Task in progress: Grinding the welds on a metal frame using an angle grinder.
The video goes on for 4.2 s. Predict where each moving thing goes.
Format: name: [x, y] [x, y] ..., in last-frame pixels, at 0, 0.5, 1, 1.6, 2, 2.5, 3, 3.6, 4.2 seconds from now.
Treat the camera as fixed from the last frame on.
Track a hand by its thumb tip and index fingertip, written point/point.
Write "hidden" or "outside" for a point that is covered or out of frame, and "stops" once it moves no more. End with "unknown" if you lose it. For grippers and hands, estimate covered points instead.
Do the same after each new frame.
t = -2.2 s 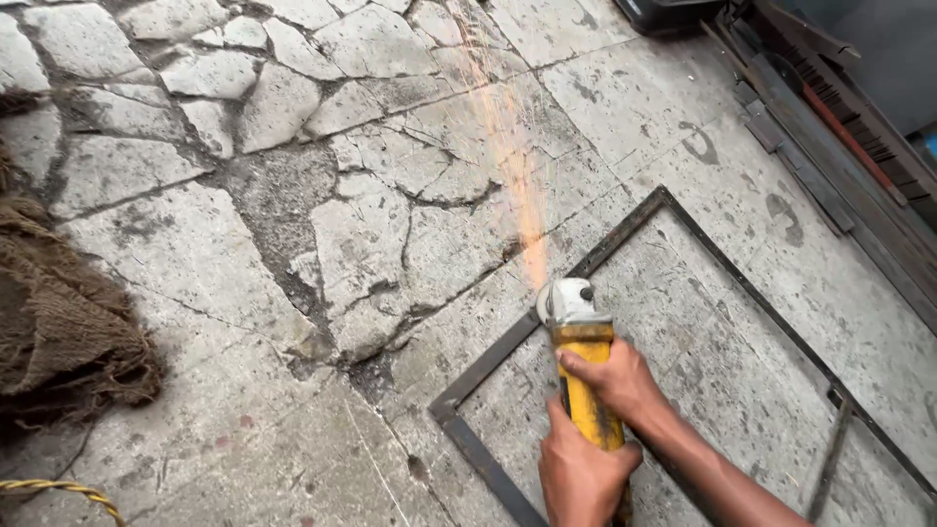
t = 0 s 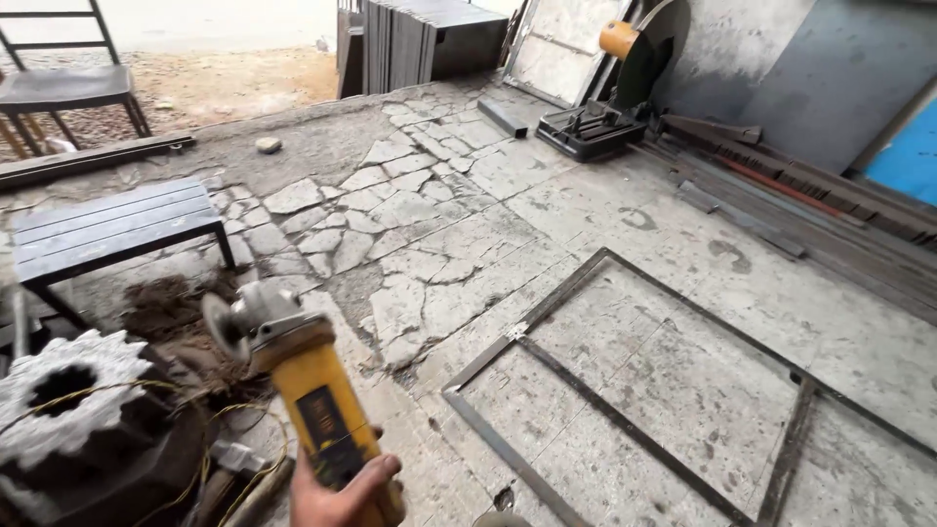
yellow angle grinder: [316, 395] [312, 388] [418, 410] [572, 369] [543, 321] [500, 281] [492, 278] stops
left hand: [393, 455]/[359, 428] [379, 448]/[340, 422] [484, 480]/[438, 433] [607, 395]/[562, 375] [617, 338]/[537, 322] [490, 268]/[517, 256] [467, 259]/[495, 245] [467, 264]/[498, 246] [464, 267]/[500, 247]

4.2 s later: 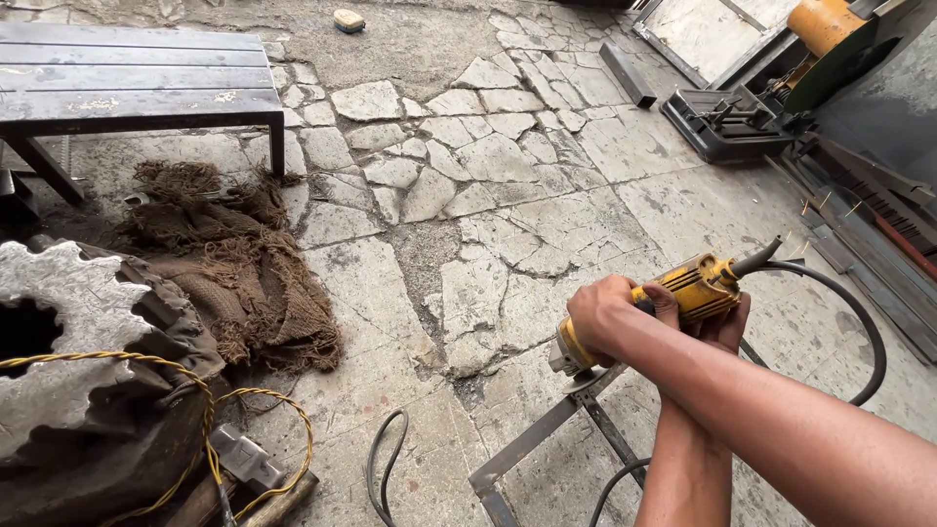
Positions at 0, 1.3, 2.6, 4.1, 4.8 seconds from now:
yellow angle grinder: [646, 310] [646, 310] [643, 310] [684, 439] [649, 440]
left hand: [642, 301]/[692, 284] [643, 299]/[689, 285] [641, 300]/[685, 286] [718, 511]/[710, 485] [715, 504]/[644, 442]
right hand: [615, 360]/[602, 323] [617, 362]/[600, 324] [609, 368]/[599, 323] [637, 425]/[657, 415] [607, 431]/[627, 415]

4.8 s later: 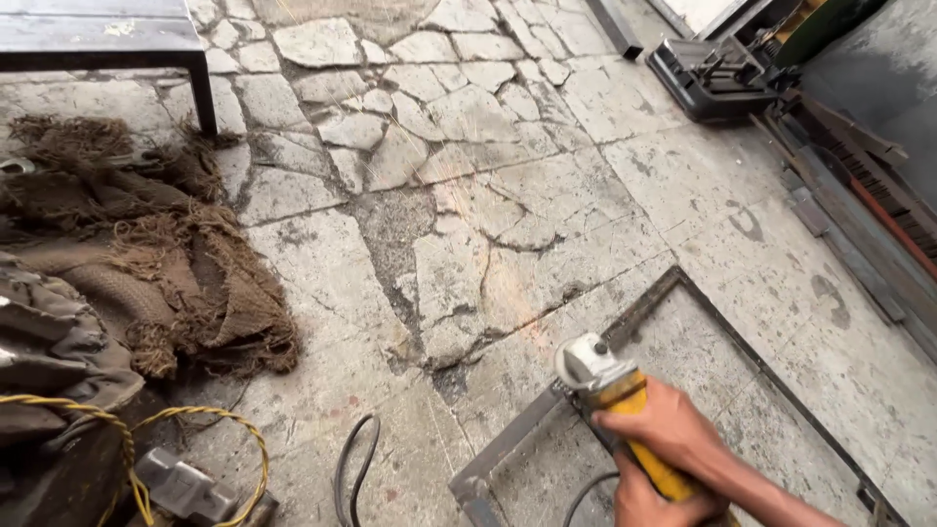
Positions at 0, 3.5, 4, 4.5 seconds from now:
welded rectangular metal frame: [706, 490] hidden hidden outside

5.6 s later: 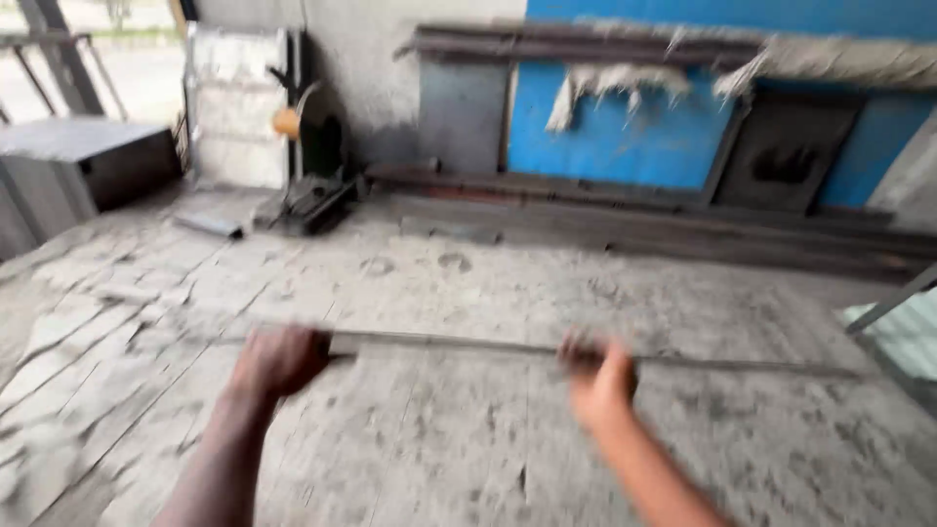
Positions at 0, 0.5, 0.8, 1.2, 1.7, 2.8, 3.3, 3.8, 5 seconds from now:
welded rectangular metal frame: [542, 351] [582, 413] [597, 451] [578, 447] [593, 461] [556, 464] stops
left hand: [356, 360]/[313, 373] [287, 506]/[277, 495] outside outside outside unknown

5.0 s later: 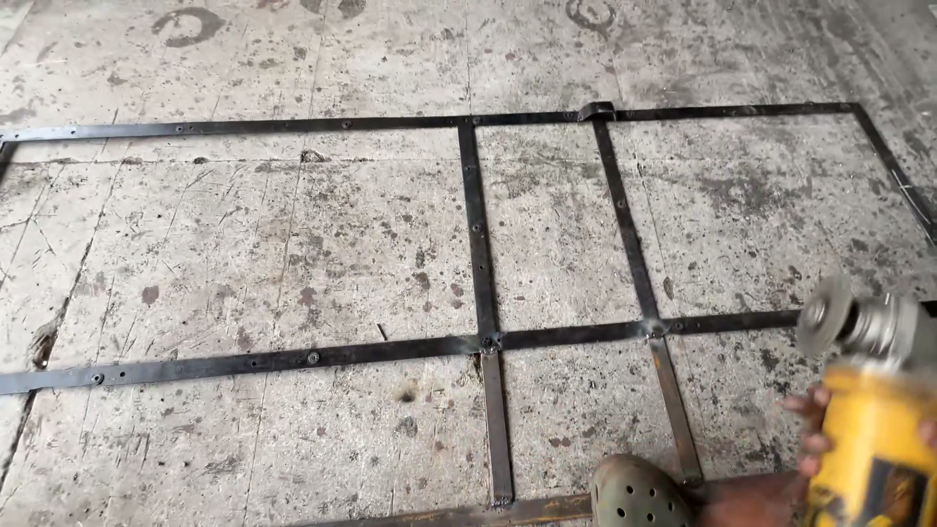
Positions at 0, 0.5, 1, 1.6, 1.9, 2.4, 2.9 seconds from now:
yellow angle grinder: [871, 425] [757, 393] [579, 429] [584, 434] [574, 436] [569, 435] [566, 436]
right hand: [887, 421]/[806, 393] [776, 351]/[704, 347] [535, 427]/[556, 413] [538, 430]/[559, 418] [531, 427]/[546, 411] [522, 423]/[543, 411] [520, 427]/[542, 408]

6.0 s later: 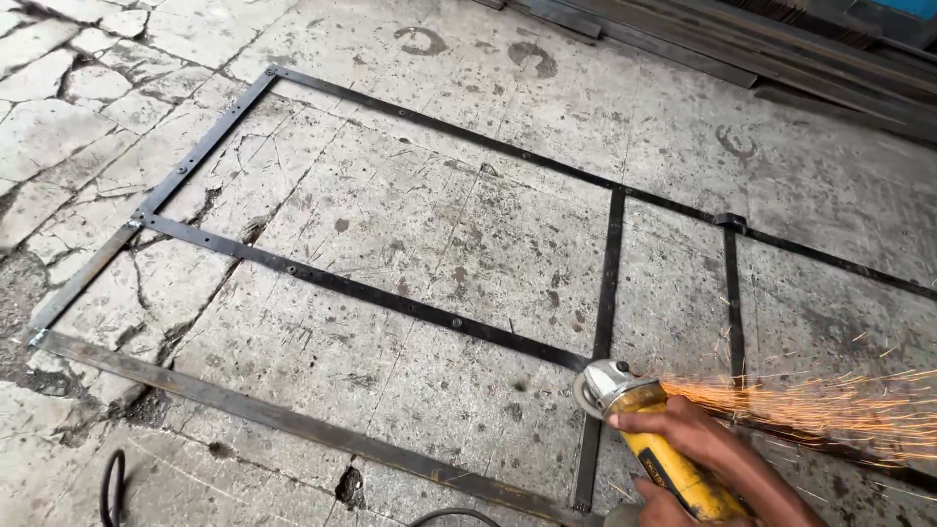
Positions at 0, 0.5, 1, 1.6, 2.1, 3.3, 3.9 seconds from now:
right hand: [619, 427]/[640, 444] [636, 431]/[652, 437] [623, 426]/[644, 425] [620, 426]/[644, 409] [620, 435]/[643, 416] [612, 424]/[635, 403] [610, 432]/[635, 408]

